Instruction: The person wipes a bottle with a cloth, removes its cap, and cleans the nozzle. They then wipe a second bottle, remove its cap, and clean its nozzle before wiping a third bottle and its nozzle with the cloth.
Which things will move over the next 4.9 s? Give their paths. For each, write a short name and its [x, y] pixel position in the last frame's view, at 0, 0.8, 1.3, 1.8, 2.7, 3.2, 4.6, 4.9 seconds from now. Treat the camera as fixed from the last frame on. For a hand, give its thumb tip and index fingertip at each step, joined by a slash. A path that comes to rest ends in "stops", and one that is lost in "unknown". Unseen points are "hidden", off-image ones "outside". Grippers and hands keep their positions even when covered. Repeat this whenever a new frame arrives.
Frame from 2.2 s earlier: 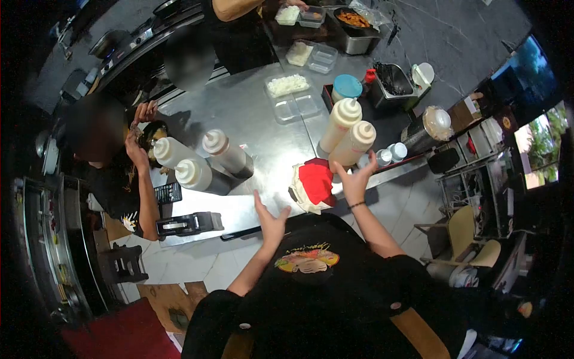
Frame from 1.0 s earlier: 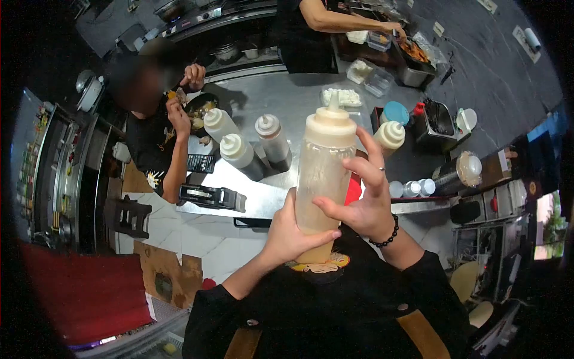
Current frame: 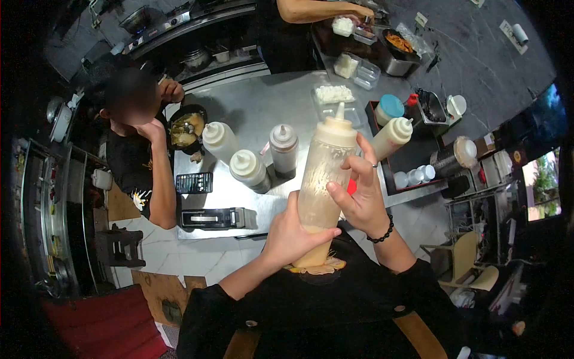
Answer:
translucent squeeze bottle with tan sauce: [324, 187] [318, 191] [317, 194] [314, 198] [314, 188] [318, 189] [380, 201] [378, 202]
left hand: [337, 231]/[306, 194] [330, 234]/[298, 198] [327, 237]/[298, 202] [322, 240]/[296, 204] [323, 226]/[293, 195] [328, 227]/[296, 198] [399, 232]/[364, 212] [396, 234]/[361, 213]
right hand: [328, 186]/[339, 160] [333, 184]/[343, 161] [341, 183]/[342, 171] [342, 194]/[334, 175] [347, 180]/[343, 160] [347, 177]/[345, 166] [410, 179]/[406, 172] [406, 178]/[405, 176]

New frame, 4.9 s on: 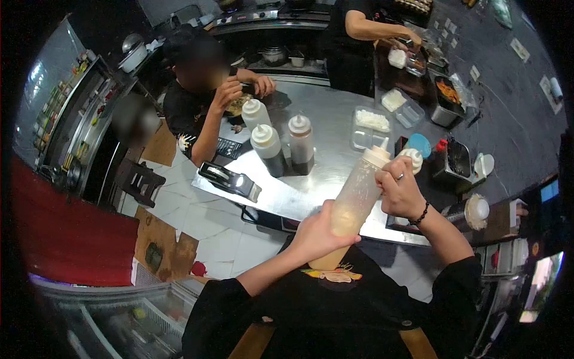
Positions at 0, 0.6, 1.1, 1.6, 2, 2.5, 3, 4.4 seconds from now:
translucent squeeze bottle with tan sauce: [353, 205] [348, 194] [337, 186] [322, 178] [315, 182] [310, 182] [299, 176] [298, 187]
left hand: [357, 239]/[334, 207] [349, 230]/[325, 198] [335, 221]/[315, 190] [319, 211]/[303, 183] [310, 210]/[299, 182] [300, 210]/[297, 182] [292, 207]/[284, 176] [273, 215]/[294, 180]
right hand: [382, 186]/[378, 179] [373, 184]/[365, 165] [366, 176]/[358, 160] [345, 165]/[340, 152] [339, 166]/[334, 155] [335, 172]/[332, 162] [312, 161]/[316, 175] [337, 129]/[338, 136]

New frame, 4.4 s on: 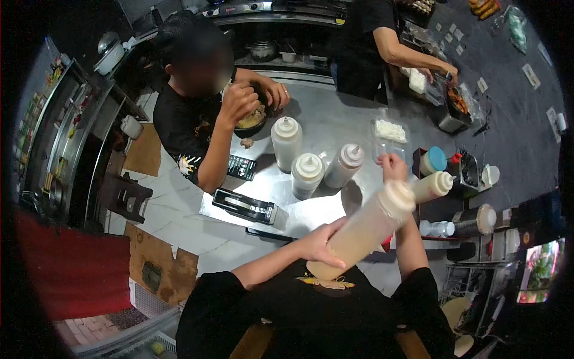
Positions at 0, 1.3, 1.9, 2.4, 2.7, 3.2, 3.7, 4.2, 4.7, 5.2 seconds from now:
translucent squeeze bottle with tan sauce: [366, 231] [361, 227] [377, 256] [378, 271] [367, 252] [362, 256] [342, 246] [325, 229] [333, 219] [351, 204]
red, white and brown cloth: [387, 243] [420, 218] [425, 242] [433, 265] [425, 225] [462, 236] [391, 227] [346, 272] [361, 273] [403, 231]
left hand: [344, 264]/[356, 221] [346, 263]/[359, 226] [355, 295]/[373, 253] [349, 298]/[383, 267] [361, 284]/[362, 249] [348, 291]/[366, 247] [339, 279]/[358, 247] [316, 253]/[330, 220] [362, 221]/[347, 186] [373, 214]/[350, 185]
right hand: [381, 154]/[378, 159] [434, 219]/[424, 195] [425, 224]/[423, 211] [446, 267]/[443, 255] [423, 210]/[426, 195] [482, 216]/[465, 184] [374, 238]/[385, 195] [333, 281]/[328, 249] [352, 285]/[344, 252] [395, 232]/[415, 213]

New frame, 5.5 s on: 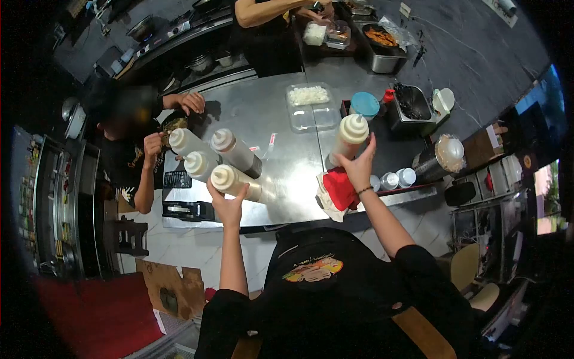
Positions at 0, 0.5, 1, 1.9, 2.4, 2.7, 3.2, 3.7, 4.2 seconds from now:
squeeze bottle full of cream sauce: [348, 141] [322, 164] [274, 192] [244, 188] [235, 192] [243, 195] [261, 199] [295, 199] [321, 204]
left hand: [247, 185]/[215, 174] [280, 211]/[262, 189] [270, 243]/[293, 193] [245, 228]/[241, 184] [229, 235]/[230, 188] [227, 240]/[227, 188] [246, 245]/[243, 191] [294, 247]/[278, 196] [336, 256]/[304, 207]
right hand: [336, 155]/[372, 134] [315, 170]/[322, 139] [252, 210]/[281, 138] [229, 191]/[223, 163] [219, 194]/[222, 174] [239, 193]/[212, 183] [259, 194]/[237, 181] [321, 188]/[305, 176] [363, 204]/[340, 189]

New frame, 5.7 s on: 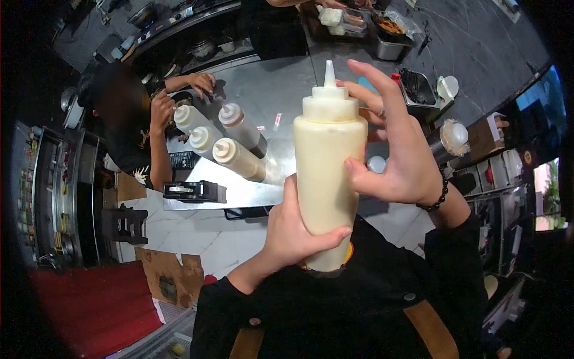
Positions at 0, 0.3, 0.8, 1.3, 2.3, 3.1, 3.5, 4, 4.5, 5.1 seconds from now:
squeeze bottle full of cream sauce: [328, 180] [314, 179] [288, 176] [266, 170] [252, 167] [272, 166] [297, 173] [275, 156] [244, 143] [242, 139]
left hand: [345, 231]/[310, 178] [328, 233]/[294, 175] [295, 230]/[271, 169] [269, 221]/[254, 163] [249, 217]/[244, 160] [263, 212]/[273, 157] [286, 218]/[293, 159] [281, 205]/[274, 152] [277, 175]/[217, 137] [268, 169]/[213, 132]
right hand: [353, 163]/[358, 63] [334, 155]/[328, 55] [296, 154]/[289, 62] [271, 157]/[283, 67] [261, 159]/[230, 148] [280, 147]/[271, 133] [326, 153]/[309, 138] [293, 150]/[285, 115] [258, 135]/[259, 115] [258, 127]/[262, 118]

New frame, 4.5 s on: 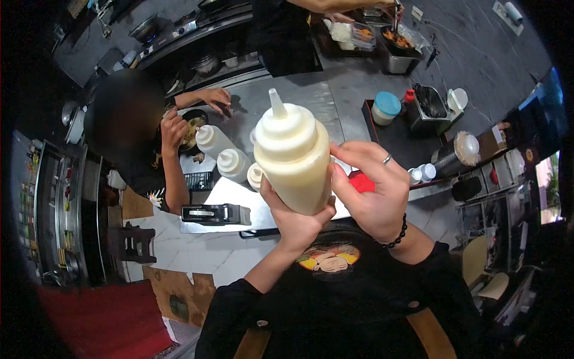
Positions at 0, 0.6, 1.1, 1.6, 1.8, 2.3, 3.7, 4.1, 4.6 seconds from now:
squeeze bottle full of cream sauce: [299, 171] [294, 166] [287, 179] [290, 186] [291, 187] [323, 190] [345, 203] [328, 196] [310, 193]
left hand: [331, 201]/[270, 165] [320, 195]/[262, 158] [308, 217]/[275, 167] [287, 239]/[309, 186] [288, 240]/[308, 185] [328, 242]/[335, 176] [358, 250]/[334, 182] [345, 243]/[318, 180] [326, 240]/[296, 179]
right hand: [334, 168]/[338, 148] [326, 158]/[331, 149] [358, 145]/[362, 141] [358, 131]/[356, 125] [354, 141]/[353, 137] [319, 202]/[338, 170] [352, 210]/[369, 189] [337, 206]/[354, 175] [308, 209]/[336, 176]

